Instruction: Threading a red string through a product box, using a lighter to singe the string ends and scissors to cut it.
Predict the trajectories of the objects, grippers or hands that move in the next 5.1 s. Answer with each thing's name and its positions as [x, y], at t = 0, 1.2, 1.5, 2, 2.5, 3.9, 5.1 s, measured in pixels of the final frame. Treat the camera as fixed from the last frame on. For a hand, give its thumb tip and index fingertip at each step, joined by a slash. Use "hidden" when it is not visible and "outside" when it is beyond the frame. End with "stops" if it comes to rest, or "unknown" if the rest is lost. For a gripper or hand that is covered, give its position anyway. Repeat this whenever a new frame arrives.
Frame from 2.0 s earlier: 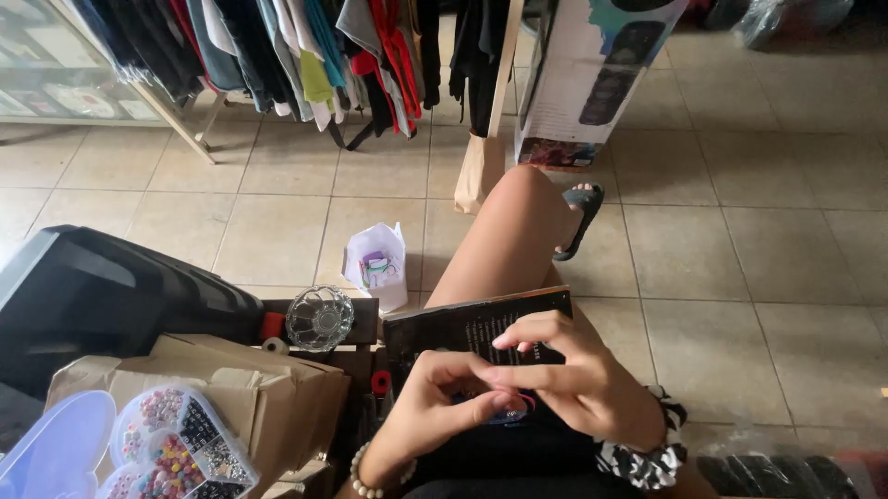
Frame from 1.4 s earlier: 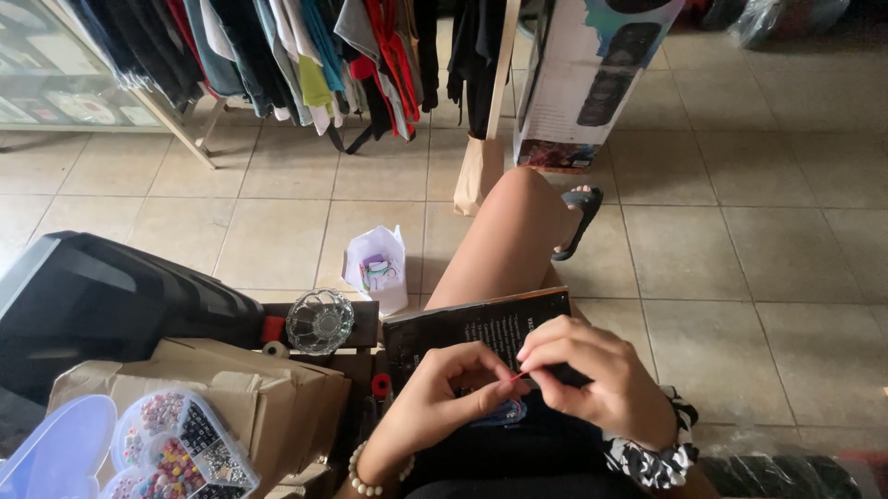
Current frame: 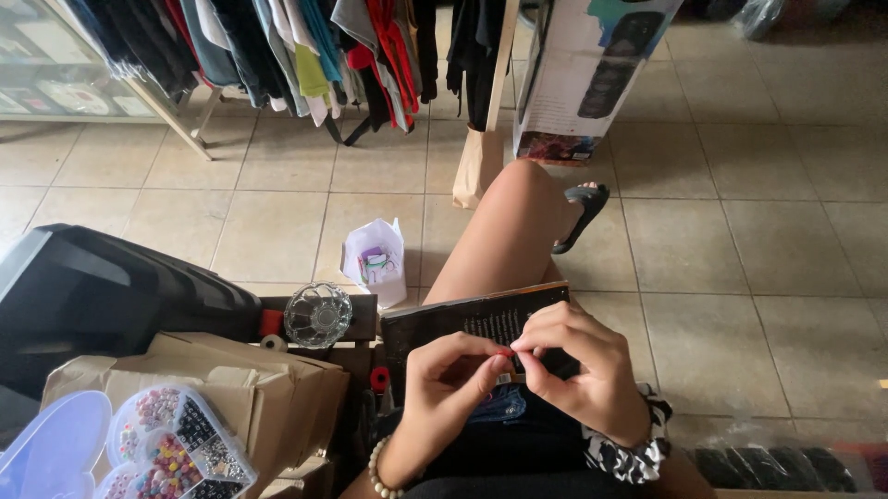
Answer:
right hand: [518, 351]/[517, 348] [509, 355]/[515, 352] [511, 362]/[503, 354] [508, 356]/[509, 358] [507, 354]/[503, 350] [516, 376]/[508, 336] [513, 373]/[513, 355]

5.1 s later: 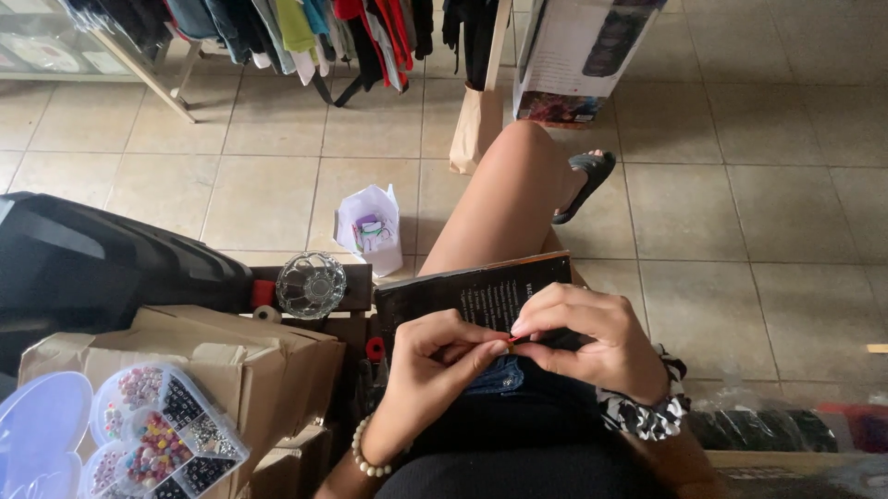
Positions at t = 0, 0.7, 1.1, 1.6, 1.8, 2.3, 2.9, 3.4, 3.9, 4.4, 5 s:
red string: [509, 340] [512, 345] [518, 346] [495, 324] [484, 316] [510, 338] [507, 338] [500, 337] [508, 337] [462, 312] [410, 286]
black-handled scissors: hidden hidden hidden [540, 350] [540, 350] [540, 350] [540, 350] [540, 350] [540, 350] [540, 350] [570, 358]
left hand: [504, 344]/[502, 340] [510, 350]/[506, 353] [515, 360]/[517, 353] [488, 334]/[491, 335] [478, 323]/[481, 326] [501, 345]/[503, 341] [499, 349]/[504, 341] [498, 346]/[497, 340] [497, 342]/[499, 344] [455, 311]/[457, 315] [405, 283]/[408, 283]
right hand: [515, 351]/[515, 332] [515, 343]/[518, 344] [521, 345]/[529, 347] [554, 345]/[552, 338] [549, 352]/[542, 342] [520, 333]/[510, 333] [516, 335]/[516, 339] [505, 339]/[507, 336] [532, 328]/[535, 331] [559, 356]/[550, 345] [600, 372]/[591, 352]

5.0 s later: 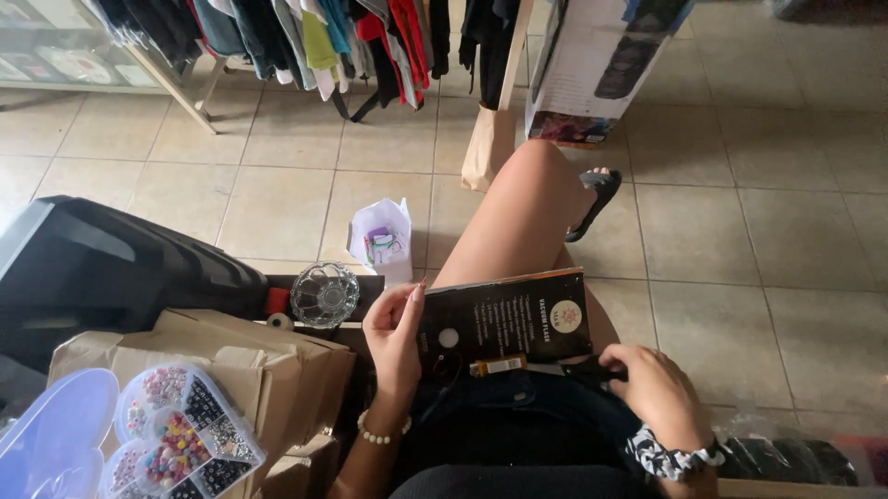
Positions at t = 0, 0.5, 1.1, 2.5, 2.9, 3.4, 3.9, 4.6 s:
red string: [423, 294] [365, 270] [387, 338] [396, 352] [393, 355] [376, 281] [498, 271] [503, 242]
black-handled scissors: [580, 370] [624, 303] [382, 252] [378, 267] [378, 259] [501, 387] hidden hidden
orange lighter: [498, 366] [498, 366] [498, 366] [498, 366] [498, 366] [498, 366] [491, 370] [481, 375]
left hand: [419, 291]/[421, 291] [360, 274]/[367, 271] [336, 280]/[344, 307] [329, 279]/[334, 314] [332, 274]/[337, 293] [380, 280]/[378, 277] [495, 271]/[496, 282] [501, 245]/[502, 250]
right hand: [609, 388]/[600, 367] [644, 334]/[655, 315] [385, 262]/[411, 257] [382, 277]/[401, 270] [390, 270]/[410, 258] [529, 349]/[521, 349] [502, 362]/[492, 379] [492, 380]/[489, 373]

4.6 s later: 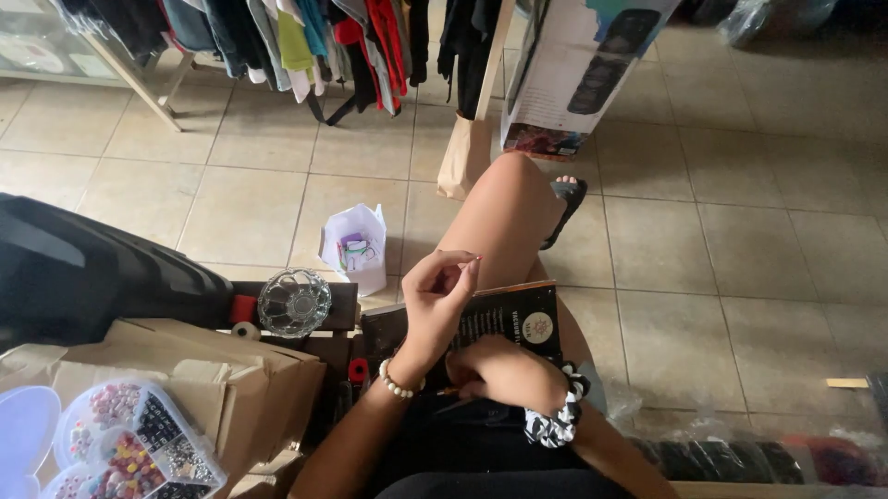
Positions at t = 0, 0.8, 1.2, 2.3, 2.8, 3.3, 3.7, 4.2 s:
red string: [477, 259] [430, 322] stops
orange lighter: [455, 391] [537, 284] [528, 285] [538, 284] stops
left hand: [475, 263]/[476, 267] [510, 253]/[510, 255] [517, 266]/[515, 263] [520, 270]/[517, 267] [518, 274]/[518, 269] [522, 275]/[522, 272] [521, 275]/[520, 271] [518, 275]/[514, 272]
right hand: [466, 396]/[463, 390] [553, 280]/[530, 274] [550, 278]/[533, 265] [558, 270]/[548, 261] [561, 272]/[546, 257] [551, 275]/[544, 269] stops

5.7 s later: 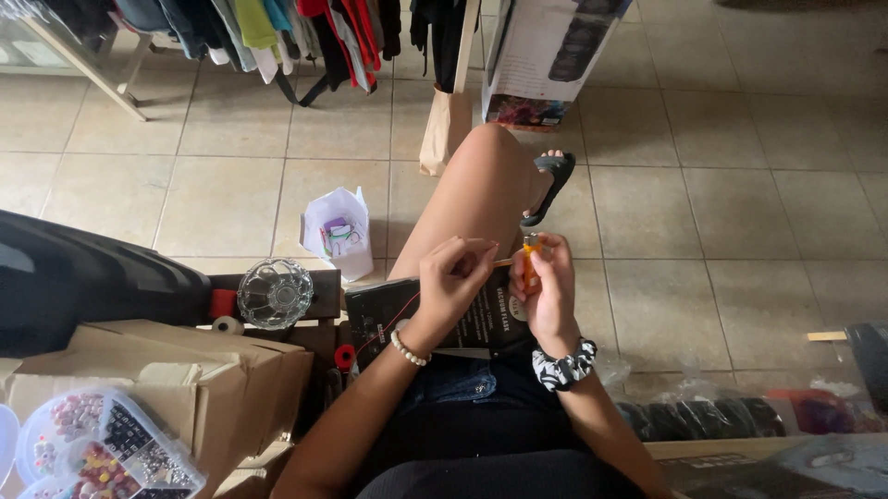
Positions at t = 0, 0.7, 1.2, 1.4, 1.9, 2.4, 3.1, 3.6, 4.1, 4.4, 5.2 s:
red string: [401, 310] [390, 324] [373, 366] [373, 361] [375, 344] [506, 328] [497, 328] stops
orange lighter: [530, 258] [562, 260] [543, 294] [555, 322] [533, 328] [556, 328] [554, 330] [549, 340] [554, 328] [544, 333] [547, 330]
left hand: [495, 252]/[494, 246] [495, 284]/[498, 280] [513, 378]/[521, 371] [513, 369]/[518, 357] [497, 328]/[501, 320] [500, 337]/[501, 333] [496, 338]/[496, 339] [494, 338]/[493, 339] [500, 334]/[501, 329] [497, 338]/[499, 333] [491, 331]/[492, 328]
right hand: [536, 250]/[540, 237] [546, 268]/[541, 256] [545, 286]/[545, 283] [555, 325]/[559, 312] [528, 337]/[529, 317] [522, 332]/[512, 315] [512, 331]/[504, 324] [502, 334]/[501, 325] [509, 325]/[505, 320] [495, 334]/[498, 330] [496, 326]/[496, 322]

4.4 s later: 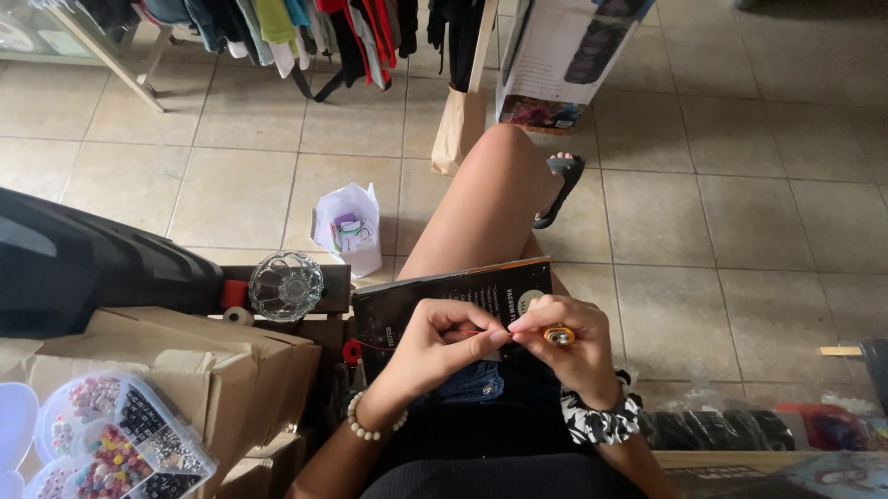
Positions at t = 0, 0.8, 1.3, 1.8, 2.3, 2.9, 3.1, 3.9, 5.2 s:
red string: [506, 331] [504, 326] [501, 324] [497, 333] hidden hidden hidden [337, 341] [476, 304]
orange lighter: [558, 335] [561, 333] [560, 346] [555, 303] [323, 269] [304, 282] [285, 285] stops
left hand: [510, 339]/[511, 334] [503, 332]/[504, 329] [499, 326]/[499, 326] [495, 329]/[497, 328] [467, 332]/[463, 336] [448, 368]/[446, 370] [450, 363]/[453, 366] [191, 222]/[220, 221] [486, 308]/[486, 314]
right hand: [508, 335]/[510, 331] [509, 327]/[509, 323] [513, 327]/[505, 320] [528, 305]/[537, 286] [326, 269]/[321, 252] [301, 271]/[302, 270] [295, 262]/[304, 261] [381, 398]/[368, 391] [489, 314]/[485, 269]

